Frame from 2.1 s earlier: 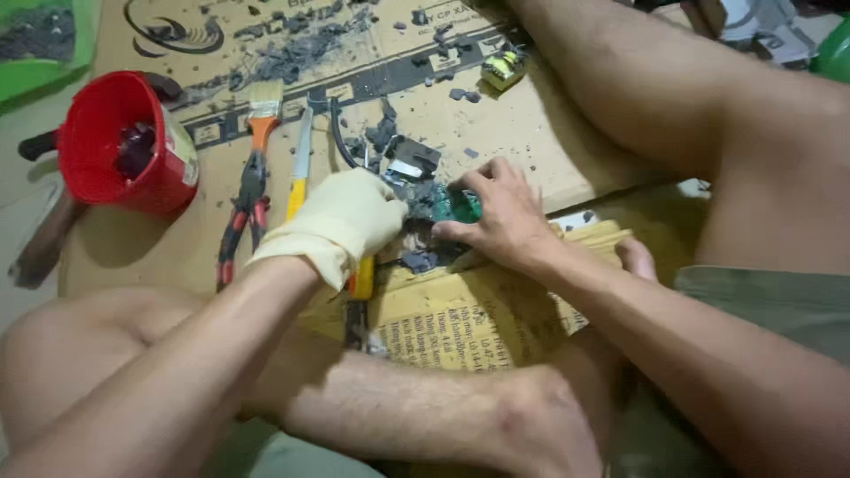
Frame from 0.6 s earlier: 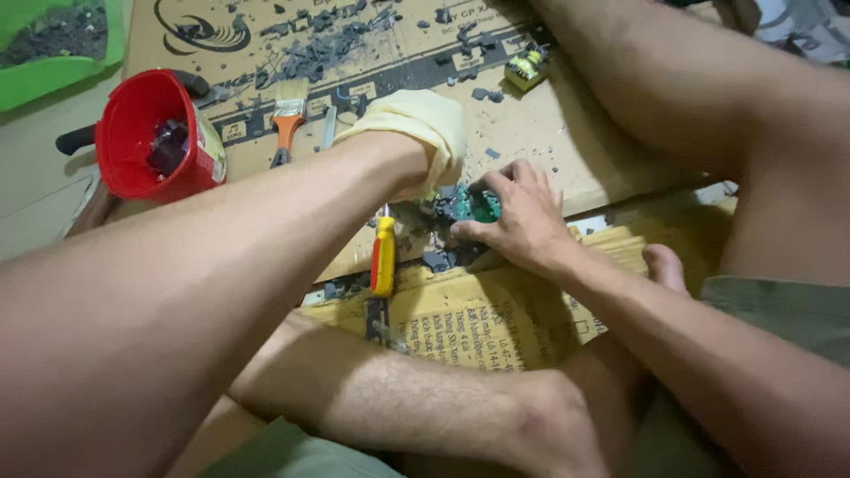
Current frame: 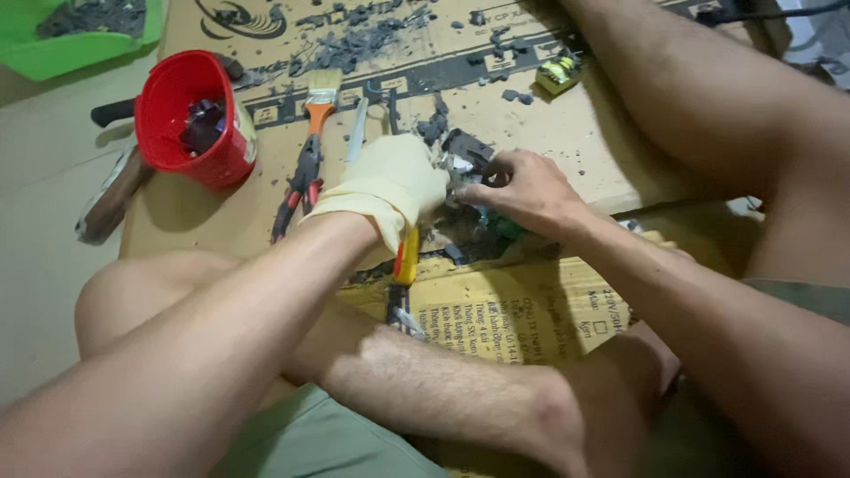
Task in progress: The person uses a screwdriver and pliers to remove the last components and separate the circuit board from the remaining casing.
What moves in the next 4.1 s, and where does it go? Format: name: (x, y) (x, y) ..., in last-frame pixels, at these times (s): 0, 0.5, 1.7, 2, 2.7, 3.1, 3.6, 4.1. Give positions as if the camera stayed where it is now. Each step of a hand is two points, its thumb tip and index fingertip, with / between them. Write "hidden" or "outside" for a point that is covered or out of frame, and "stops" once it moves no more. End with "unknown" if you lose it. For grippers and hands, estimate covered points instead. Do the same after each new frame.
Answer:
green circuit board with metal plates and black cable: (478, 189) (476, 196) (518, 204) (522, 206) (485, 190) (488, 189) stops
left hand: (443, 183)/(424, 192) (438, 195)/(426, 203) (505, 206)/(491, 212) (511, 191)/(498, 196) (441, 187)/(438, 193) (446, 179)/(440, 183) (453, 182)/(451, 194) (456, 181)/(453, 197)
right hand: (465, 200)/(484, 185) (466, 191)/(483, 185) (491, 230)/(504, 194) (485, 233)/(503, 195) (481, 233)/(502, 189) stops

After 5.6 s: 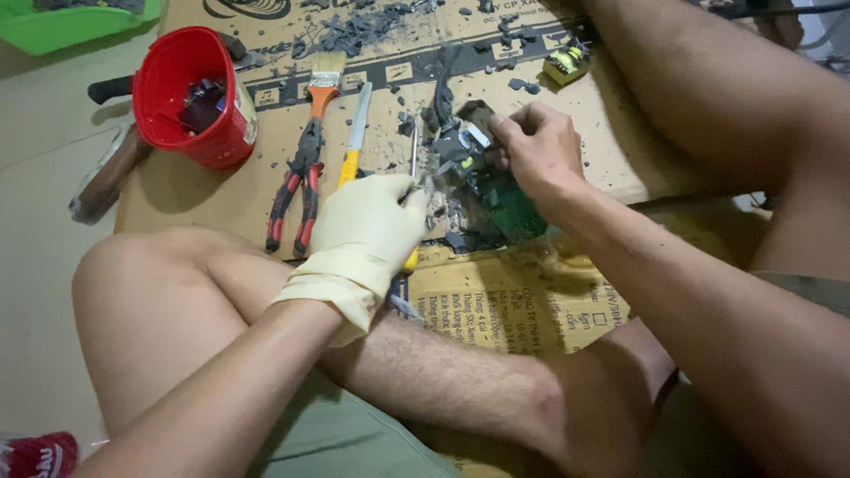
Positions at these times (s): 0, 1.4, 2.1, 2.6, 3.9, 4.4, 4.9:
green circuit board with metal plates and black cable: (489, 179) (456, 205) (452, 204) (458, 194) (461, 196) (471, 188) (491, 180)
wooden-handled screwdriver: (422, 186) (420, 227) (423, 189) (430, 226) (433, 165) (450, 152) hidden
left hand: (424, 198)/(423, 200) (406, 232)/(418, 240) (410, 194)/(420, 187) (437, 239)/(426, 230) (430, 181)/(429, 197) (460, 188)/(453, 197) (457, 188)/(455, 202)
right hand: (493, 128)/(495, 141) (465, 203)/(475, 186) (472, 182)/(474, 151) (427, 239)/(431, 231) (441, 164)/(444, 207) (457, 158)/(442, 202) (495, 163)/(472, 188)

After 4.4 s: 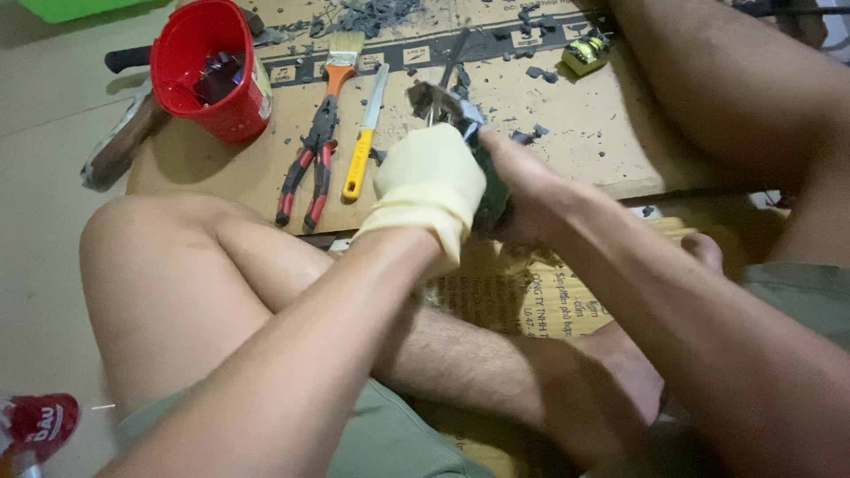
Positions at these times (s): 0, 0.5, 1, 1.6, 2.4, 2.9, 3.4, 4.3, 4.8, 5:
green circuit board with metal plates and black cable: (486, 173) (506, 168) (513, 177) (514, 175) (514, 168) (518, 176) (514, 171) (499, 171) (493, 179) (490, 177)
wooden-handled screwdriver: (467, 135) hidden hidden hidden hidden hidden hidden (467, 143) (454, 184) (453, 177)
left hand: (475, 171)/(467, 181) (473, 171)/(470, 185) (470, 149)/(466, 151) (481, 153)/(473, 164) (490, 156)/(477, 172) (522, 137)/(514, 132) (466, 199)/(468, 192) (476, 156)/(480, 173) (452, 156)/(470, 176) (452, 163)/(458, 178)
right hand: (475, 140)/(457, 183) (511, 149)/(487, 173) (513, 152)/(482, 178) (513, 153)/(500, 179) (511, 147)/(494, 179) (509, 148)/(498, 174) (506, 152)/(489, 177) (510, 138)/(485, 188) (498, 145)/(473, 189) (494, 148)/(471, 189)

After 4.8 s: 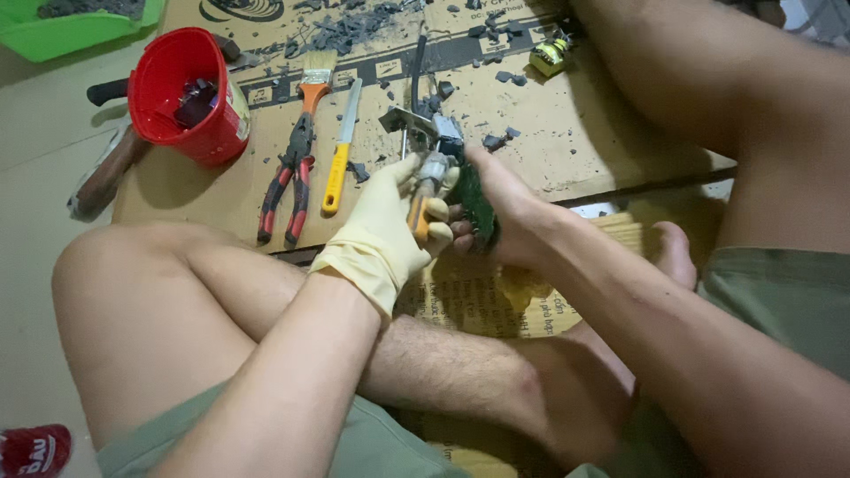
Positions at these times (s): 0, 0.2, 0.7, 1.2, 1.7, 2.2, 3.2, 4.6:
green circuit board with metal plates and black cable: (465, 183) (463, 181) (461, 188) (444, 196) (436, 182) (430, 186) (456, 172) (465, 173)
wooden-handled screwdriver: (426, 190) (425, 183) (432, 203) (411, 199) (417, 192) (390, 161) (397, 159) (441, 146)
left hand: (422, 163)/(441, 181) (423, 170)/(430, 184) (437, 174)/(447, 191) (416, 188)/(420, 205) (416, 197)/(429, 222) (376, 173)/(387, 183) (385, 168)/(394, 190) (406, 145)/(405, 146)
right hand: (464, 150)/(444, 194) (461, 152)/(443, 194) (451, 154)/(443, 200) (432, 169)/(430, 220) (404, 200)/(435, 219) (438, 216)/(464, 225) (484, 186)/(491, 199) (476, 184)/(495, 166)

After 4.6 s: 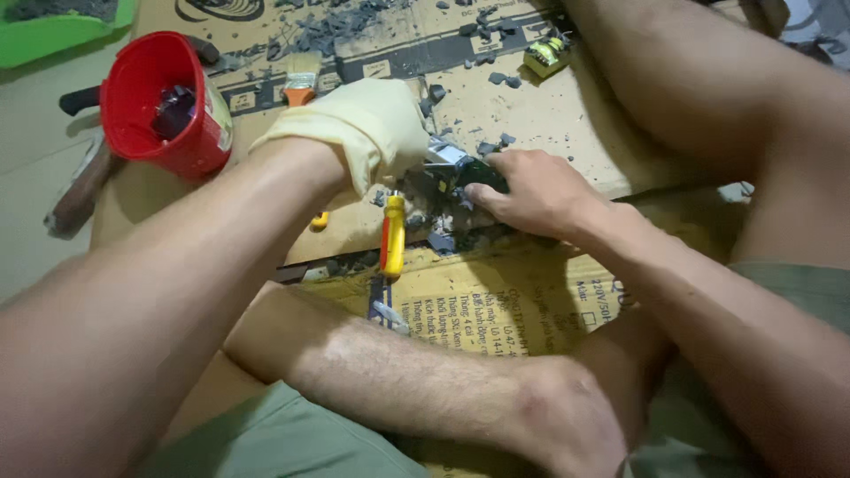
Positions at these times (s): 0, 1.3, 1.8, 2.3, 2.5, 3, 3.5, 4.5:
green circuit board with metal plates and black cable: (458, 179) (432, 188) (422, 183) (434, 196) (431, 181) (432, 180) (432, 180) (424, 177)
wooden-handled screwdriver: (433, 154) (416, 168) (420, 177) (423, 186) (425, 190) (427, 193) (428, 196) (425, 177)
left hand: (396, 154)/(395, 154) (411, 189)/(397, 204) (409, 203)/(404, 214) (411, 201)/(403, 205) (421, 196)/(422, 209) (417, 183)/(417, 200) (432, 176)/(419, 184) (410, 178)/(406, 172)
right hand: (470, 192)/(489, 170) (405, 210)/(411, 234) (420, 200)/(425, 236) (431, 236)/(426, 246) (421, 243)/(414, 252) (437, 230)/(438, 232) (429, 246)/(425, 252) (422, 234)/(435, 210)

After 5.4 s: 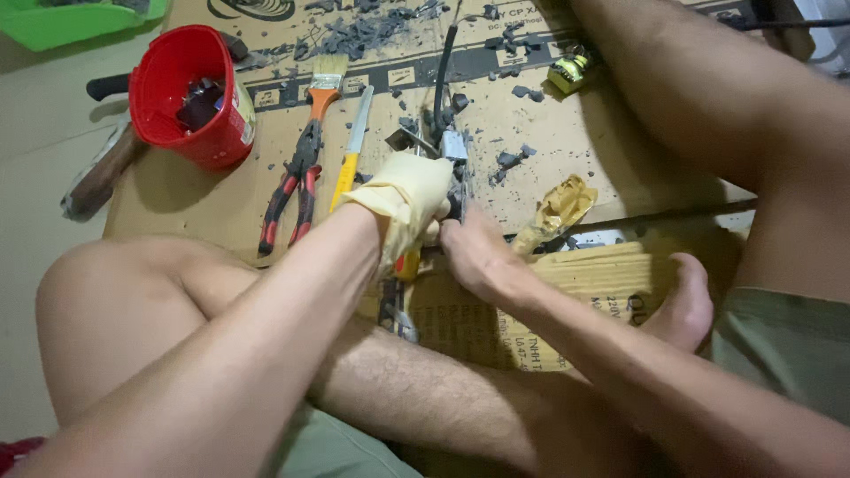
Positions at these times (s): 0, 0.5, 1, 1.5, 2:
green circuit board with metal plates and black cable: (457, 183) (447, 181) (451, 190) (454, 182) (468, 201)
wooden-handled screwdriver: (428, 150) (446, 183) (443, 194) (440, 205) (355, 255)
left hand: (451, 171)/(450, 199) (434, 193)/(431, 200) (453, 155)/(470, 159) (446, 213)/(422, 236) (457, 217)/(435, 239)
right hand: (440, 244)/(447, 224) (426, 240)/(455, 206) (436, 242)/(460, 218) (460, 220)/(472, 234) (451, 217)/(471, 230)

